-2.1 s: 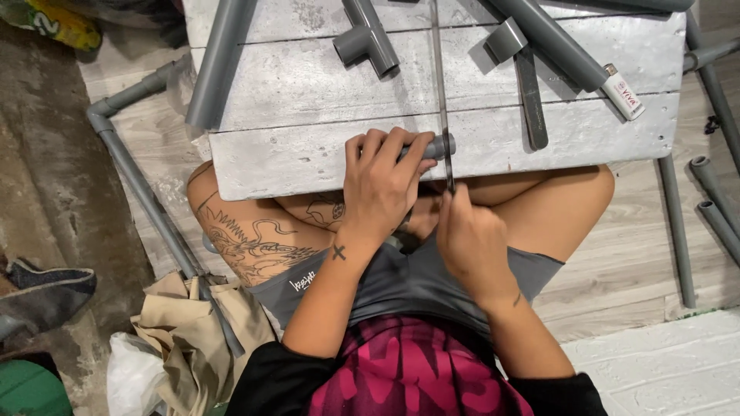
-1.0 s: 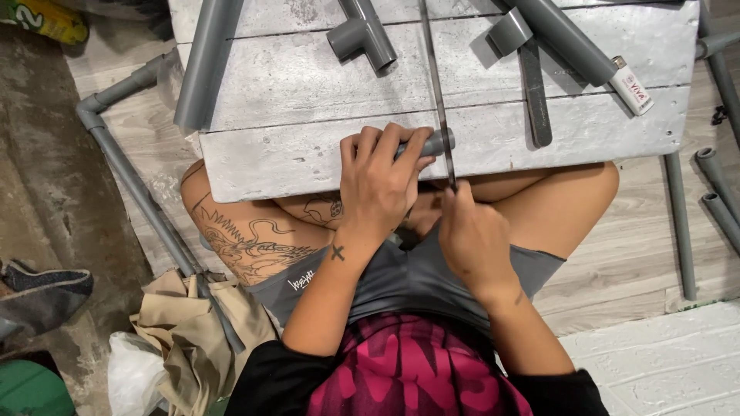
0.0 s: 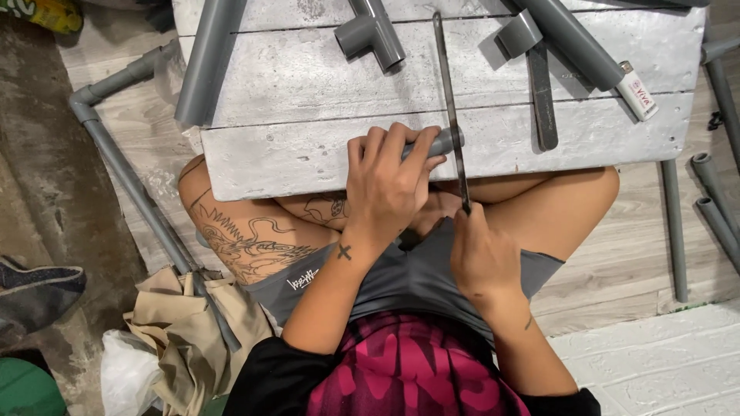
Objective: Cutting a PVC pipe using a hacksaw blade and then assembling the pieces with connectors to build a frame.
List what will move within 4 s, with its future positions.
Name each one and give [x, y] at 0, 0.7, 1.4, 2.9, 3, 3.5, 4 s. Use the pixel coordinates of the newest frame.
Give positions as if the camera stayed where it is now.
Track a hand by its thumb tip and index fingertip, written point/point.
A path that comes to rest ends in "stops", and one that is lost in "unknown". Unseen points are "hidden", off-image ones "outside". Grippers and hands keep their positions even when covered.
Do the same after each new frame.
hacksaw blade with black handle: [452, 122] [445, 125] [438, 99] [439, 94] [453, 136] [457, 119] [462, 125]
left hand: [445, 149]/[434, 127] [444, 148]/[429, 126] [446, 151]/[432, 128] [446, 151]/[436, 130] [448, 149]/[436, 130] [453, 158]/[445, 137] [456, 158]/[448, 135]
right hand: [460, 216]/[468, 209] [458, 213]/[469, 200] [454, 191]/[467, 178] [454, 191]/[464, 188] [466, 225]/[472, 212] [465, 210]/[474, 201] [467, 212]/[478, 203]

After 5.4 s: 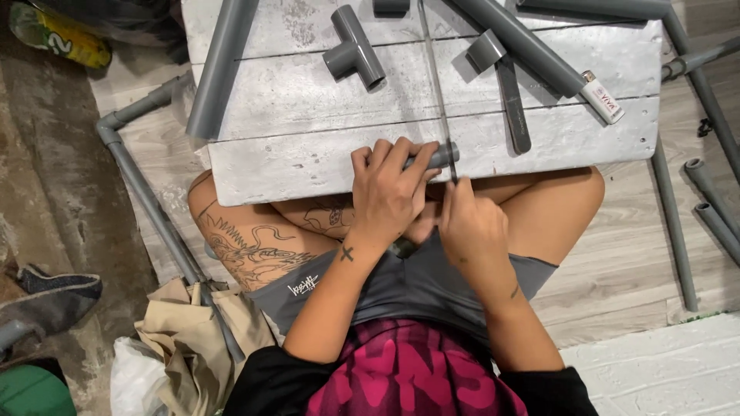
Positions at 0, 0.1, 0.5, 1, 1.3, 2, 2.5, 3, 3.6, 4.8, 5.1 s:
hacksaw blade with black handle: [441, 104] [443, 105] [444, 143] [494, 122] [452, 118] [450, 104] stops
short gray PVC pipe: [424, 158] [424, 157] [419, 153] [406, 162] [387, 150] [411, 174] [409, 197] [413, 205] [413, 225] [401, 211] [405, 222]
thin gray PVC ring: hidden hidden hidden hidden hidden hidden hidden [451, 212] [458, 233] [444, 216] [449, 233]
left hand: [440, 163]/[433, 144] [439, 161]/[432, 142] [432, 156]/[426, 136] [414, 159]/[420, 143] [397, 147]/[402, 133] [416, 174]/[421, 155] [388, 188]/[388, 177] [409, 182]/[394, 190] [429, 224]/[402, 216] [392, 189]/[381, 199] [413, 225]/[398, 210]
right hand: [449, 185]/[460, 186] [446, 182]/[457, 192] [458, 219]/[467, 212] [508, 199]/[500, 212] [482, 176]/[501, 156] [421, 193]/[435, 166] [416, 217]/[458, 223] [430, 222]/[458, 232] [446, 251]/[452, 255] [437, 226]/[466, 255] [446, 242]/[466, 270]

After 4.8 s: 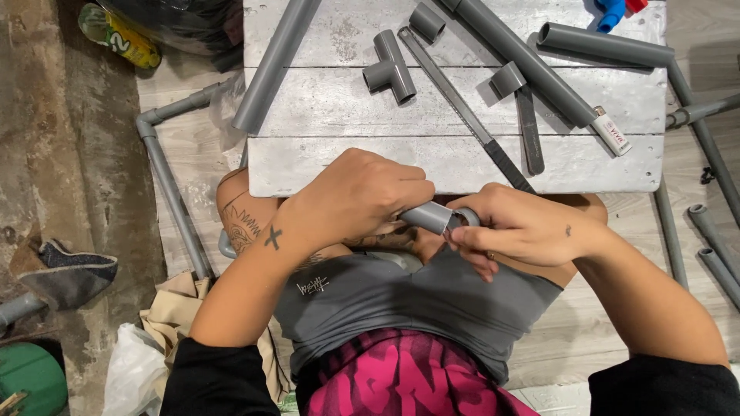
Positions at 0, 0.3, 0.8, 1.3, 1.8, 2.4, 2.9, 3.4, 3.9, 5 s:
short gray PVC pipe: [423, 216] [426, 226] [434, 243] [406, 165] [429, 39] [437, 24] [431, 34] [441, 32] [452, 30] [431, 50]
thin gray PVC ring: [465, 220] [470, 234] [482, 251] [452, 153] [473, 27] [480, 7] [482, 22] [489, 24] [489, 17] hidden
left hand: [416, 195]/[405, 203] [433, 230]/[421, 215] [439, 264]/[461, 248] [425, 178]/[413, 184] [453, 47]/[440, 71] outside/[451, 30] outside/[441, 43] outside/[449, 45] outside/[456, 47] [452, 76]/[439, 38]
right hand: [456, 231]/[482, 260] [465, 246]/[482, 274] [482, 275]/[493, 292] [505, 165]/[493, 208] [493, 48]/outside [466, 32]/outside [460, 40]/[467, 5] [468, 39]/[478, 9] [473, 22]/outside [455, 62]/[444, 35]

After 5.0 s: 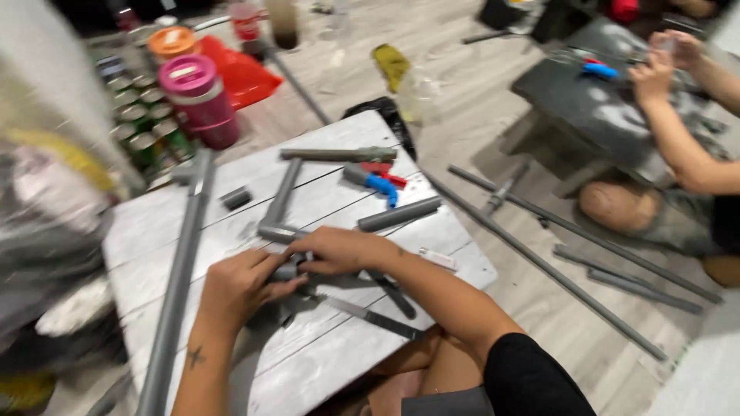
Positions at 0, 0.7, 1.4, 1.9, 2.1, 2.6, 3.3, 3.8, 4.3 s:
short gray PVC pipe: [281, 273] [273, 252] [267, 269] [271, 272] [270, 268] [269, 262] [268, 261] [258, 251] [260, 256]
thin gray PVC ring: hidden hidden hidden hidden hidden [306, 247] [303, 238] [301, 231] [282, 239]
left hand: [304, 280]/[283, 262] [298, 269]/[280, 230] [294, 267]/[275, 233] [301, 270]/[278, 244] [297, 266]/[276, 236] [299, 263]/[272, 234] [294, 247]/[278, 271] [285, 243]/[281, 240] [275, 241]/[285, 266]
right hand: [304, 269]/[287, 257] [300, 262]/[298, 266] [301, 270]/[299, 284] [312, 271]/[315, 287] [303, 270]/[308, 282] [293, 266]/[304, 279] [305, 233]/[295, 221] [293, 242]/[285, 218] [297, 238]/[284, 237]

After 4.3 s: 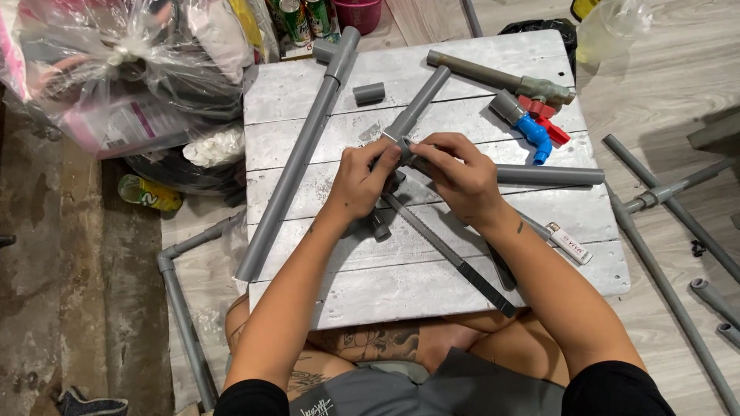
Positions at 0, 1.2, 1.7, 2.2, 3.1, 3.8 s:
hacksaw blade with black handle: [449, 252] [449, 252] [449, 252] [449, 252] [449, 252] [438, 224]
short gray PVC pipe: [391, 162] [389, 173] [403, 206] stops
thin gray PVC ring: [408, 147] [429, 149] [414, 152] [423, 181] [442, 236] [410, 261]
left hand: [401, 146]/[397, 176] [415, 165]/[414, 139] [417, 166]/[419, 138] [400, 148]/[400, 121] [431, 251]/[446, 229] [416, 271]/[422, 250]
right hand: [421, 151]/[411, 145] [422, 153]/[430, 116] [423, 166]/[425, 111] [437, 134]/[428, 150] [500, 233]/[508, 220] [488, 280]/[477, 252]

